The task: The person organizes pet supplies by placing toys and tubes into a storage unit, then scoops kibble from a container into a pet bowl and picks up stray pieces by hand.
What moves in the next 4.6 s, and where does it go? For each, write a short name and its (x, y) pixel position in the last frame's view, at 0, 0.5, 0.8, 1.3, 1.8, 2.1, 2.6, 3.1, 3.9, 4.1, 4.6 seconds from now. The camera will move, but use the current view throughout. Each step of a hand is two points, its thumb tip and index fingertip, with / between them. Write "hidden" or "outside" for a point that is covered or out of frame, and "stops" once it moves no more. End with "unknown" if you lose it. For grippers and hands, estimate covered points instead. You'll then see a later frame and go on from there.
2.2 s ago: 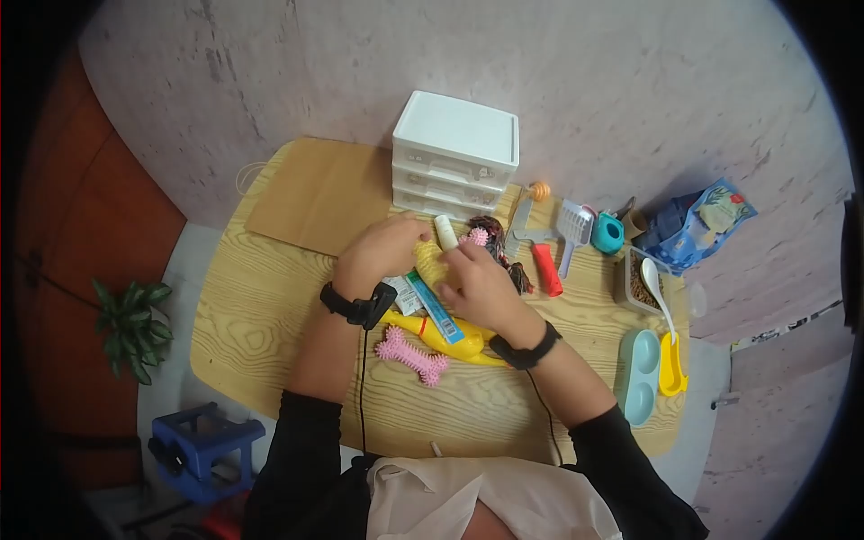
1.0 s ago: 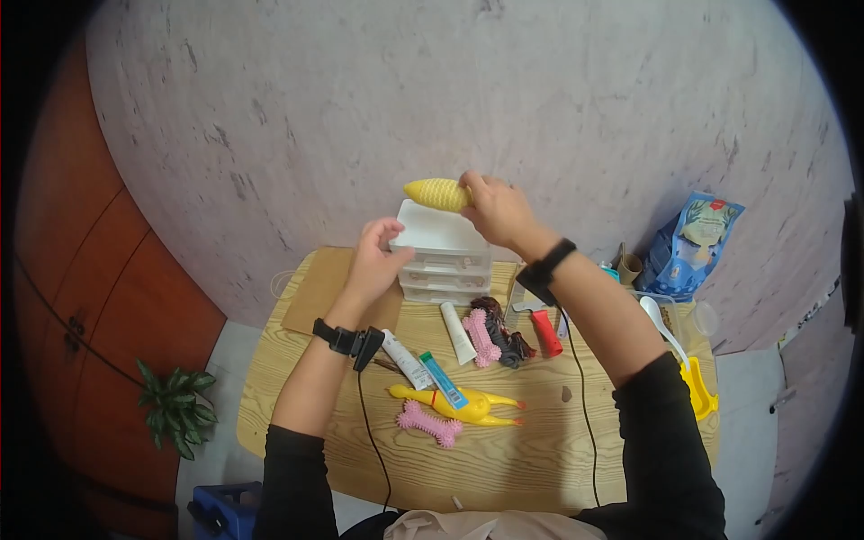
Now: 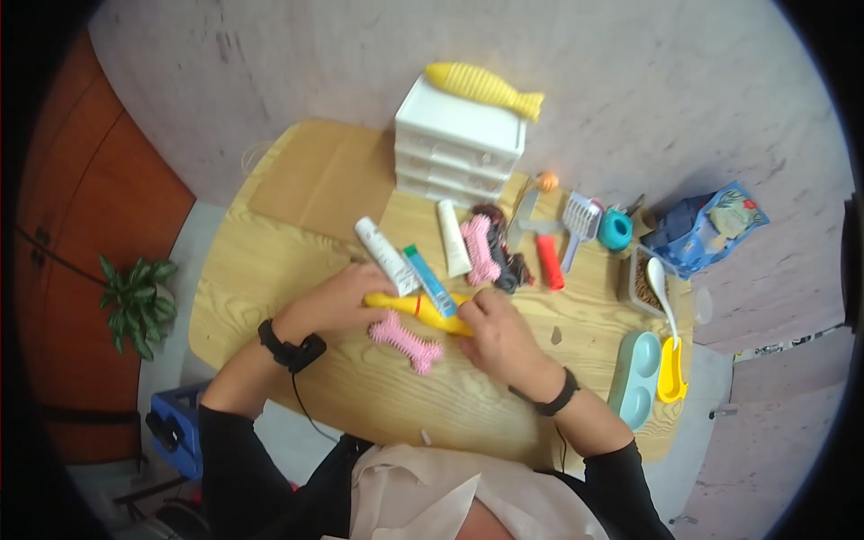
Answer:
yellow rubber chicken: (436, 313) (450, 315) (485, 136) (469, 108) stops
left hand: (383, 316)/(393, 293) (383, 289)/(388, 283) (396, 125)/(393, 105) (434, 153)/(426, 121) (463, 174)/(451, 148) (444, 161)/(442, 146) (442, 163)/(448, 154) (443, 167)/(442, 164) (445, 179)/(442, 170) (450, 187)/(445, 179) (444, 192)/(446, 179)
right hand: (469, 337)/(468, 316) (473, 340)/(481, 303) (514, 171)/(526, 125) (501, 149)/(512, 101) (492, 169)/(499, 115) (487, 161)/(501, 116) (491, 208)/(514, 167) (504, 199)/(529, 159) (503, 205)/(525, 160) stops

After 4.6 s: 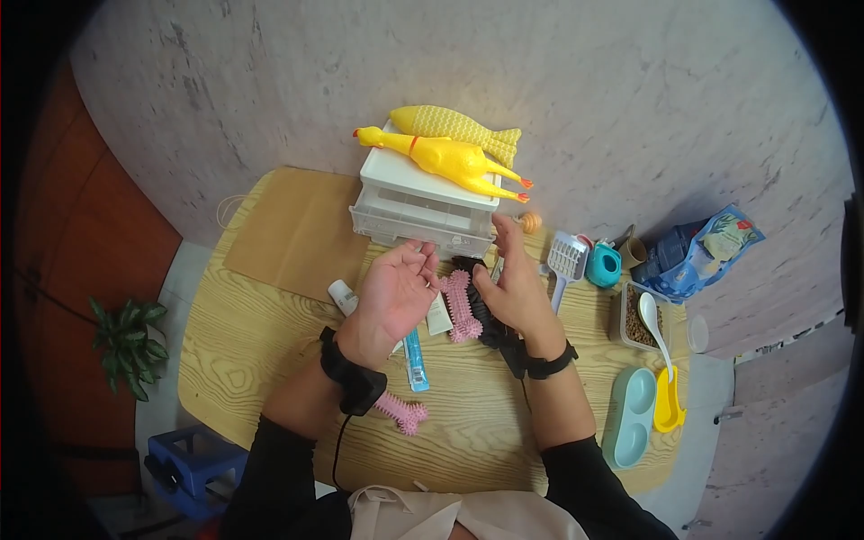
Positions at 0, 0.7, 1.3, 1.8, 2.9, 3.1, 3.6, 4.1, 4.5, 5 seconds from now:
clear plastic top drawer: (421, 224) (418, 228) (418, 231) (418, 231) (411, 237) (409, 242) (416, 241) stops
pink spiky rubber bone: (460, 306) (460, 306) (460, 306) (460, 306) (460, 306) (460, 306) (460, 306) (466, 307) (444, 325) (437, 316)
left hand: (417, 256)/(419, 239) (419, 258)/(417, 248) (386, 296)/(387, 284) (349, 397)/(342, 378) (373, 408)/(379, 385) (370, 403)/(380, 380) (371, 341)/(374, 316) (428, 367)/(441, 334) (430, 358)/(442, 327) (443, 357)/(452, 336)
right hand: (483, 267)/(498, 213) (477, 276)/(493, 218) (489, 274)/(507, 220) (449, 329)/(446, 304) (466, 287)/(473, 275) (471, 291)/(478, 273) (435, 365)/(434, 344) (478, 332)/(480, 312) (465, 347)/(459, 337) (476, 333)/(485, 305)

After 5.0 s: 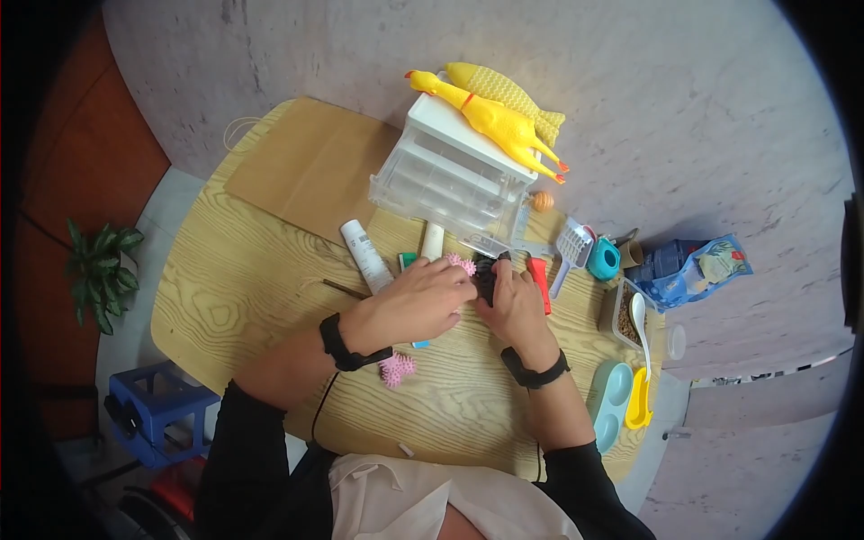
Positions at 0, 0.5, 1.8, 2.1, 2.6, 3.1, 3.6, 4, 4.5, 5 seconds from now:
gray and red rope toys: (489, 277) (491, 308) (448, 186) (462, 196) stops
thin brown chew stick: (344, 289) (344, 289) hidden (352, 290) (347, 287) (457, 163) (463, 173) (444, 161) stops
pink spiky rubber bone: (458, 274) (457, 288) (457, 288) (457, 288) (462, 293) (463, 296) (468, 294) (477, 307) (500, 290) (487, 292)
blue and green toothbrush packet: (412, 297) (412, 297) (412, 297) (412, 297) (412, 297) (412, 297) (412, 297) (420, 312) (428, 322) (423, 312)
left hand: (455, 317)/(468, 296) (495, 316)/(486, 284) (427, 204)/(420, 197) (358, 297)/(354, 288) (332, 294)/(333, 287) (436, 163)/(435, 152) (481, 187)/(480, 178) (422, 304)/(425, 287) (393, 306)/(398, 295) (396, 302)/(389, 288)
right hand: (484, 298)/(499, 272) (489, 343)/(512, 314) (497, 225)/(495, 215) (448, 347)/(443, 328) (455, 346)/(450, 324) (459, 338)/(454, 311) (465, 337)/(464, 323) (474, 348)/(478, 338) (502, 314)/(505, 307) (426, 331)/(432, 308)

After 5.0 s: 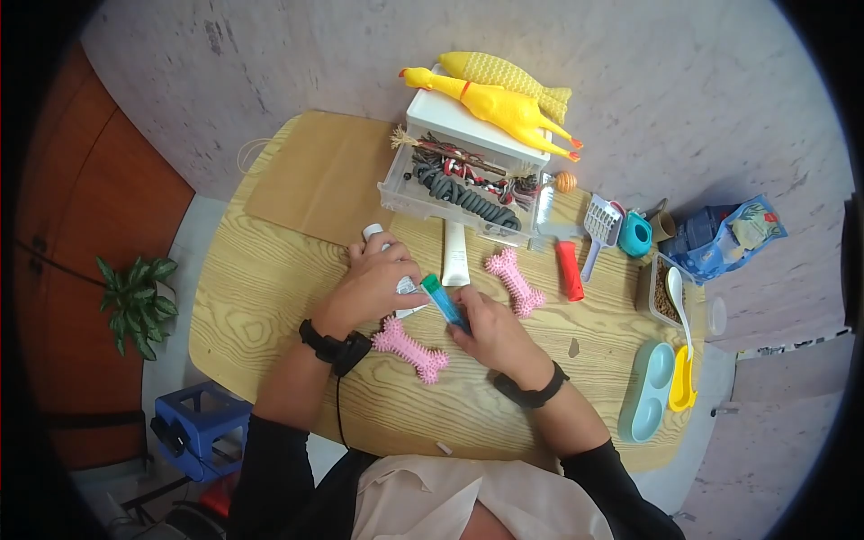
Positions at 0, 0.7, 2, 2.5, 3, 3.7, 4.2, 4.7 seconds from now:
thin brown chew stick: (452, 153) (452, 153) (452, 153) hidden hidden hidden (458, 161) (488, 161)
blue and green toothbrush packet: (450, 309) (455, 305) (457, 308) (468, 338) stops
white printed tube: (396, 270) (395, 258) (435, 282) stops
left hand: (422, 302)/(414, 288) (402, 275)/(403, 265) (370, 266)/(375, 262) (441, 183)/(431, 177) (434, 176)/(436, 165) (453, 165)/(465, 164) (417, 153)/(425, 146) (439, 166)/(437, 147)
right hand: (455, 328)/(458, 304) (464, 323)/(468, 304) (450, 334)/(455, 298) (507, 216)/(511, 208) (446, 299)/(447, 286) (495, 298)/(507, 298) (511, 175)/(509, 167) (531, 245)/(542, 233)

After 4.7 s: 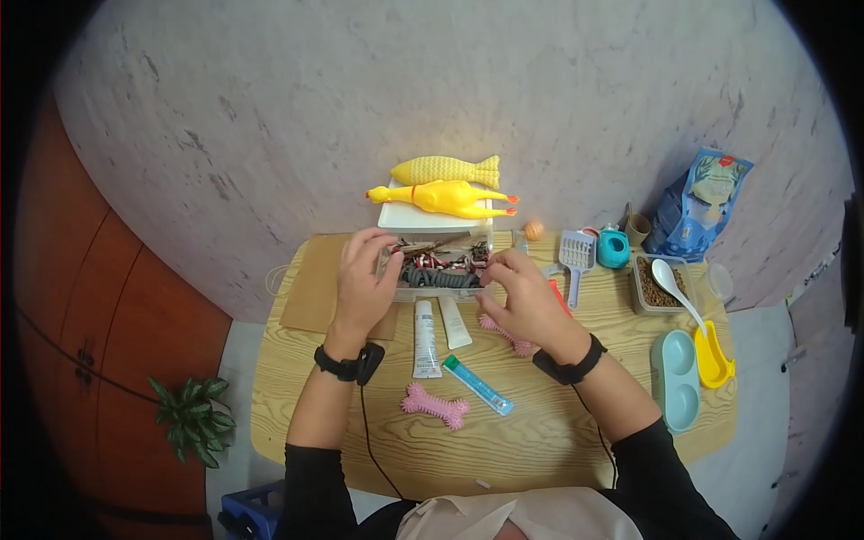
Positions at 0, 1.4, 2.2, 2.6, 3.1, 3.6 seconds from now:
clear plastic top drawer: (436, 269) (438, 241) (435, 241) (435, 241) (432, 240) (432, 252)
left hand: (402, 260)/(397, 247) (404, 242)/(397, 222) (438, 269)/(407, 241) (424, 259)/(413, 240) (417, 258)/(415, 237) (423, 269)/(412, 264)
right hand: (487, 295)/(491, 283) (486, 229)/(483, 226) (484, 231)/(483, 225) (482, 231)/(481, 226) (482, 234)/(481, 225) (479, 238)/(481, 230)

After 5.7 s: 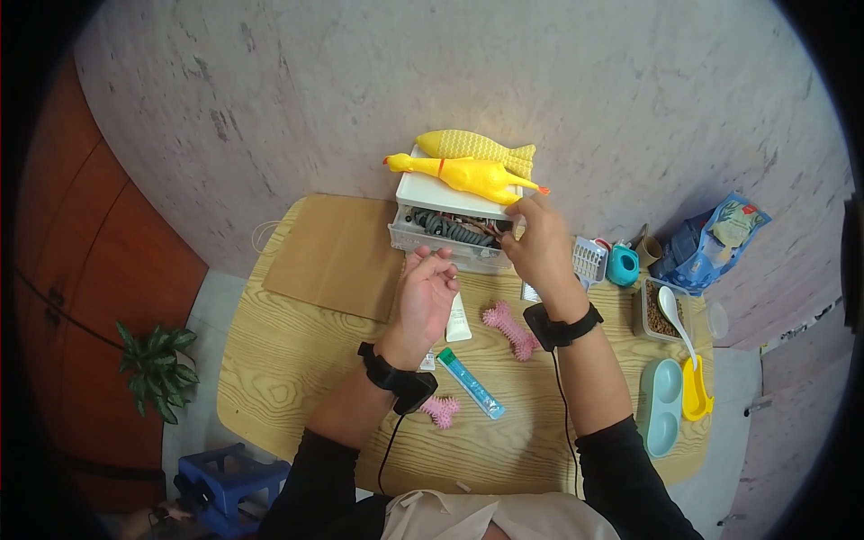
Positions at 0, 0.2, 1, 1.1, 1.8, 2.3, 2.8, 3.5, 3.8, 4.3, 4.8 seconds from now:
blue and green toothbrush packet: (470, 383) (470, 383) (470, 383) (470, 383) (470, 383) (470, 383) (470, 383) (468, 377) (472, 359) (471, 366) (479, 353)
left hand: (442, 262)/(427, 248) (441, 262)/(426, 247) (441, 262)/(426, 248) (441, 262)/(427, 249) (439, 258)/(426, 245) (445, 245)/(441, 217) (463, 282)/(459, 272) (433, 371)/(429, 363) (425, 371)/(423, 359) (431, 395)/(428, 386) (431, 398)/(430, 387)
right hand: (511, 233)/(513, 217) (507, 224)/(512, 217) (511, 236)/(515, 217) (511, 235)/(516, 216) (504, 220)/(513, 217) (503, 223)/(511, 218) (512, 236)/(518, 220) (483, 416)/(479, 406) (485, 389)/(487, 371) (489, 393)/(488, 377) (488, 385)/(494, 378)

